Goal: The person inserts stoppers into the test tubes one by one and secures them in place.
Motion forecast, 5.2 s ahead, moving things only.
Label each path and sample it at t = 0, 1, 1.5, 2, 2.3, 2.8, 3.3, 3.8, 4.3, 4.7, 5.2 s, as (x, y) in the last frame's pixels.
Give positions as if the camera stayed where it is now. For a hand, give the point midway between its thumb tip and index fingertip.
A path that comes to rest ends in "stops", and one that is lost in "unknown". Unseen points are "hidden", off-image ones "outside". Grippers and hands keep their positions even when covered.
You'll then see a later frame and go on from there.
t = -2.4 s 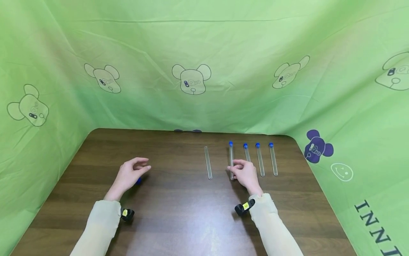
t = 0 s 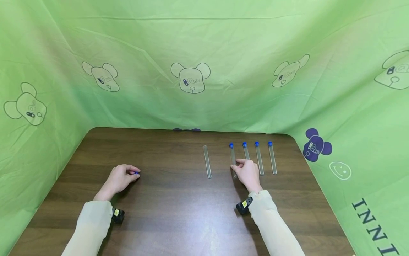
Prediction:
blue stopper: (136, 173) (137, 173) (138, 171) hidden hidden hidden (163, 162) (169, 160) (173, 158) (174, 156) (176, 156)
left hand: (150, 174) (150, 174) (154, 172) (155, 168) (159, 166) (166, 164) (176, 162) (183, 161) (187, 158) (188, 156) (190, 154)
right hand: (245, 162) (244, 162) (243, 159) (237, 156) (231, 157) (225, 159) (218, 160) stops

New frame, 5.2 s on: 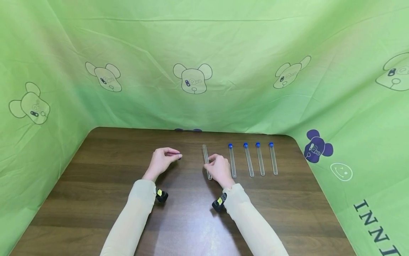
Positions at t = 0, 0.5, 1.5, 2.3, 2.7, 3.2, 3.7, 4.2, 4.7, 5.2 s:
clear test tube: (207, 162) (208, 163) (206, 167) (201, 169) (200, 171) (197, 173) stops
blue stopper: (178, 156) (180, 157) (182, 153) (184, 150) (186, 149) (189, 149) (190, 150) stops
left hand: (191, 154) (193, 153) (193, 148) (195, 145) (198, 144) (201, 144) (202, 144) (203, 145) (204, 146) (208, 150)
right hand: (217, 162) (218, 163) (215, 167) (211, 168) (209, 171) (206, 173) stops

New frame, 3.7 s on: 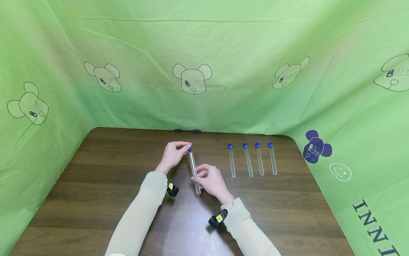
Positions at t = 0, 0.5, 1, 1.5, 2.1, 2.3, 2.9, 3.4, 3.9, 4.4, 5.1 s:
clear test tube: (195, 174) (195, 173) (195, 172) (195, 171) (194, 171) (194, 171) (194, 170) (194, 169) (195, 170) (195, 168) (203, 166)
blue stopper: (190, 150) (190, 150) (191, 150) (192, 149) (191, 148) (192, 148) (192, 148) (191, 147) (192, 148) (192, 146) (201, 146)
left hand: (202, 145) (202, 146) (204, 146) (207, 151) (207, 151) (207, 151) (208, 151) (207, 150) (207, 150) (207, 149) (204, 151)
right hand: (204, 174) (204, 175) (205, 174) (205, 174) (202, 176) (202, 175) (202, 174) (202, 174) (203, 173) (204, 173) (212, 170)

